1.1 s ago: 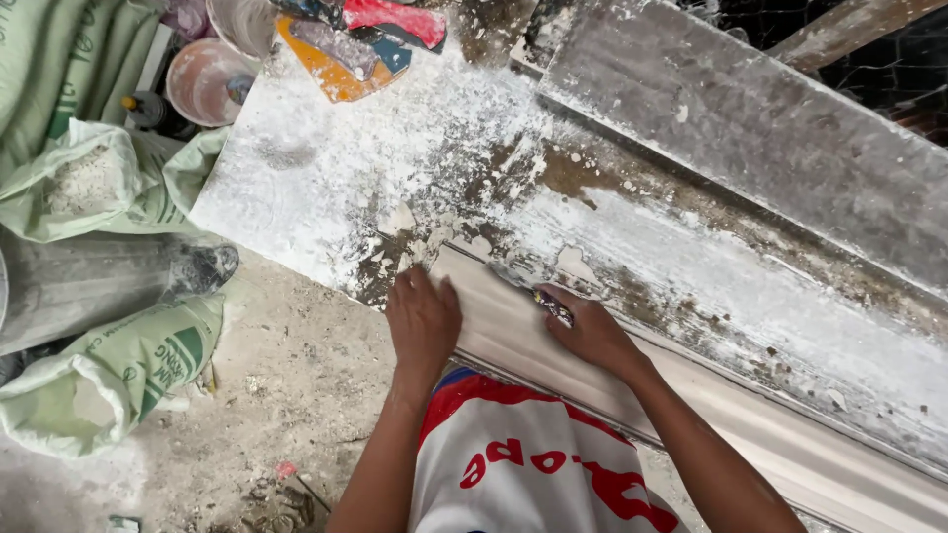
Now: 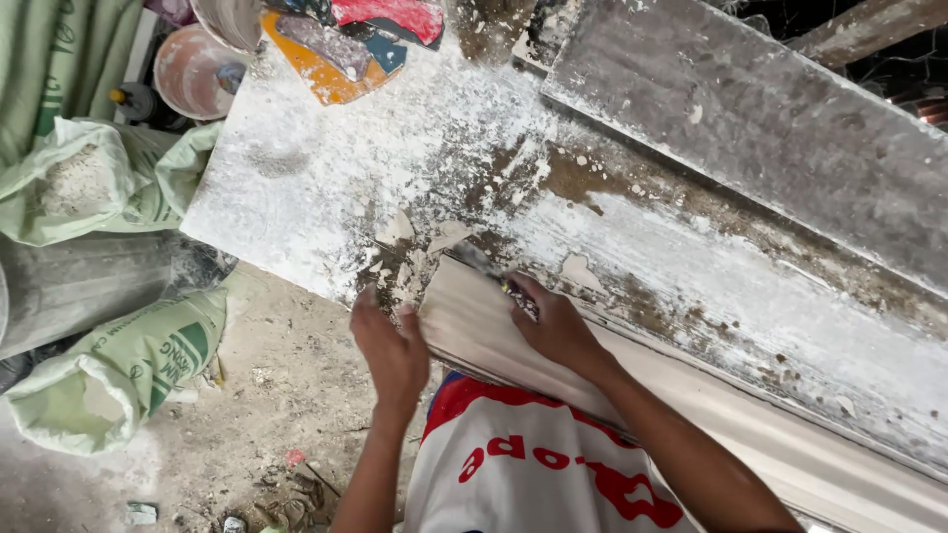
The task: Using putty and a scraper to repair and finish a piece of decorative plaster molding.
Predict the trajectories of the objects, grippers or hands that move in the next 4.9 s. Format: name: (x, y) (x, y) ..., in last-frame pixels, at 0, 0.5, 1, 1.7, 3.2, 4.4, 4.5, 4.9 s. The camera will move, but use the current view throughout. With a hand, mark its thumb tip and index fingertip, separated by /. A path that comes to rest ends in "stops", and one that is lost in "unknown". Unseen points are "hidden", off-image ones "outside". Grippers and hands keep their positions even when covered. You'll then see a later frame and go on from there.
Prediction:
metal scraper with patterned dark handle: (501, 280) (606, 293) (608, 298) (490, 302) (519, 304) (552, 317) (588, 324) (577, 329)
left hand: (420, 303)/(393, 287) (425, 289)/(413, 310) (425, 304)/(412, 302) (401, 350)/(389, 327) (409, 331)/(400, 307) (528, 315)/(525, 301) (554, 331)/(553, 318) (549, 323)/(554, 306)
right hand: (513, 310)/(512, 275) (602, 316)/(612, 286) (606, 324)/(619, 291) (487, 328)/(497, 294) (510, 328)/(522, 296) (561, 341)/(560, 307) (592, 353)/(587, 318) (595, 353)/(588, 319)

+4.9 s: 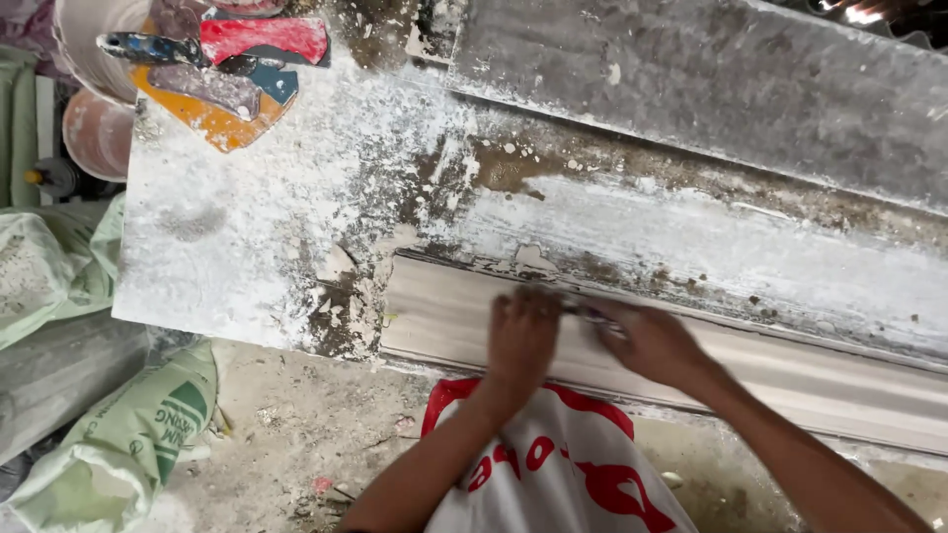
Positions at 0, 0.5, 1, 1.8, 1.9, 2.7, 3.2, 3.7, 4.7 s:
metal scraper with patterned dark handle: (570, 306) (534, 270) (562, 275) (606, 294) (580, 288) (617, 303) (530, 276) (476, 283) (490, 300)
left hand: (539, 307)/(541, 288) (452, 279)/(445, 254) (451, 281)/(444, 259) (581, 304)/(580, 299) (545, 300)/(545, 293) (566, 301)/(566, 293) (551, 307)/(538, 289) (460, 288)/(481, 272) (480, 310)/(486, 291)
right hand: (593, 328)/(579, 294) (562, 290)/(553, 283) (583, 296)/(575, 291) (637, 312)/(616, 287) (608, 305)/(586, 279) (618, 316)/(601, 292) (552, 342)/(564, 288) (777, 380)/(814, 384) (783, 395)/(801, 395)

